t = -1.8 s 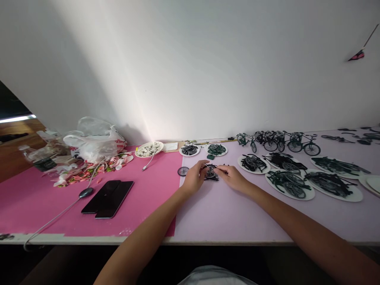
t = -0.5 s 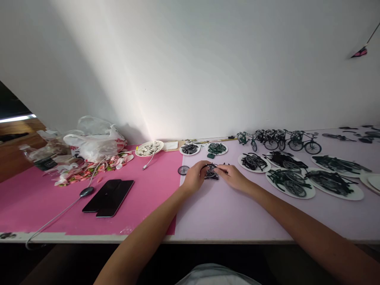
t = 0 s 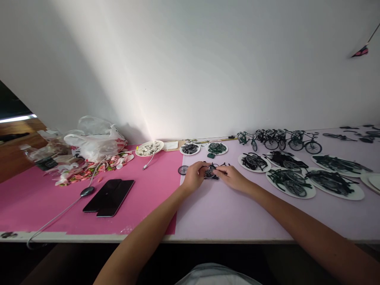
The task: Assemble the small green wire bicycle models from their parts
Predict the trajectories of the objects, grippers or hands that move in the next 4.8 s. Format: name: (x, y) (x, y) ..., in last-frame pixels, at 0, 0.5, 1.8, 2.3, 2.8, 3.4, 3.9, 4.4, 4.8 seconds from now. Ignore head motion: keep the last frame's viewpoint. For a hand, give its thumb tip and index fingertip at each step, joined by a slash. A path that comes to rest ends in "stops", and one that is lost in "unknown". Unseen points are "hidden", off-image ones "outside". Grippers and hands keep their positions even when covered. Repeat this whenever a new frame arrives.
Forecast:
small black spoked wheel: (208, 170) (208, 170) (208, 170) (209, 172) (208, 173) (209, 173) (204, 168) (198, 164) (197, 164)
left hand: (204, 168)/(210, 165) (201, 169)/(210, 166) (204, 167)/(210, 165) (216, 180)/(216, 164) (215, 180)/(214, 166) (217, 178)/(218, 165) (210, 169)/(210, 161) (203, 164)/(201, 158) (203, 165)/(201, 159)
right hand: (214, 171)/(219, 178) (213, 172)/(220, 179) (213, 173)/(222, 178) (215, 169)/(218, 175) (214, 172)/(217, 177) (216, 168)/(214, 174) (215, 169)/(216, 175) (214, 179)/(211, 175) (215, 177)/(214, 177)

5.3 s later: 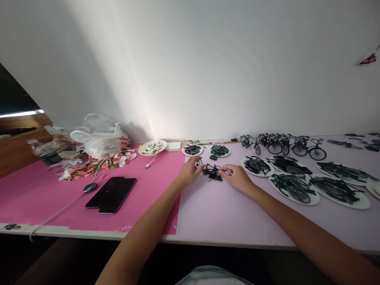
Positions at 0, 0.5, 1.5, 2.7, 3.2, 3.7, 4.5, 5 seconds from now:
small black spoked wheel: (198, 164) (199, 166) (201, 171) (207, 172) stops
left hand: (204, 164)/(202, 159) (202, 163)/(203, 163) (202, 174)/(206, 169) (211, 173)/(214, 170) (213, 173)/(216, 171) (211, 170)/(213, 169) (216, 177)/(213, 166) (215, 177)/(212, 167)

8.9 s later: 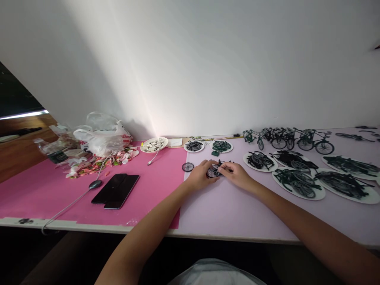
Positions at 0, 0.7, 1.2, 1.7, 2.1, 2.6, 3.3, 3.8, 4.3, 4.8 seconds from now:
right hand: (219, 168)/(219, 173) (219, 168)/(220, 174) (219, 167)/(221, 174) (218, 168)/(222, 175) (217, 170)/(224, 176) (217, 171)/(223, 176) (218, 169)/(218, 174) (216, 171)/(226, 177) (218, 170)/(220, 177) (218, 171)/(222, 178)

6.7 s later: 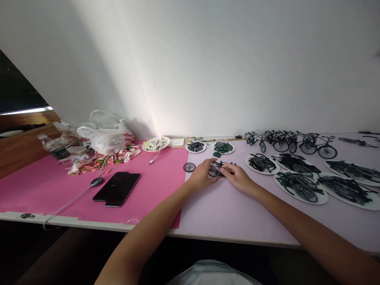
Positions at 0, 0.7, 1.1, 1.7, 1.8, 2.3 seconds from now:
small black spoked wheel: (214, 169) (200, 164) (193, 165) (194, 165) (194, 165) (191, 166)
small thin screwdriver: (228, 170) (229, 171) (230, 168) (234, 164) (233, 166) (226, 172)
left hand: (219, 178)/(217, 160) (204, 171)/(200, 158) (197, 171)/(194, 161) (197, 170)/(196, 162) (199, 169)/(198, 162) (208, 169)/(212, 168)
right hand: (221, 169)/(220, 172) (220, 171)/(218, 172) (223, 168)/(221, 164) (231, 164)/(229, 159) (230, 165)/(227, 161) (222, 174)/(219, 174)

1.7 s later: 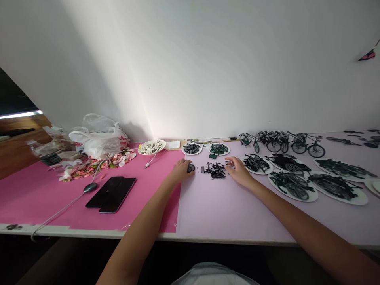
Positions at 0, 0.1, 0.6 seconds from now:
small thin screwdriver: (229, 165) (229, 167) (222, 173)
left hand: (194, 172)/(192, 164) (196, 171)/(195, 164) (205, 170)/(208, 170)
right hand: (227, 166)/(225, 161) (226, 166)/(223, 163) (218, 176)/(215, 176)

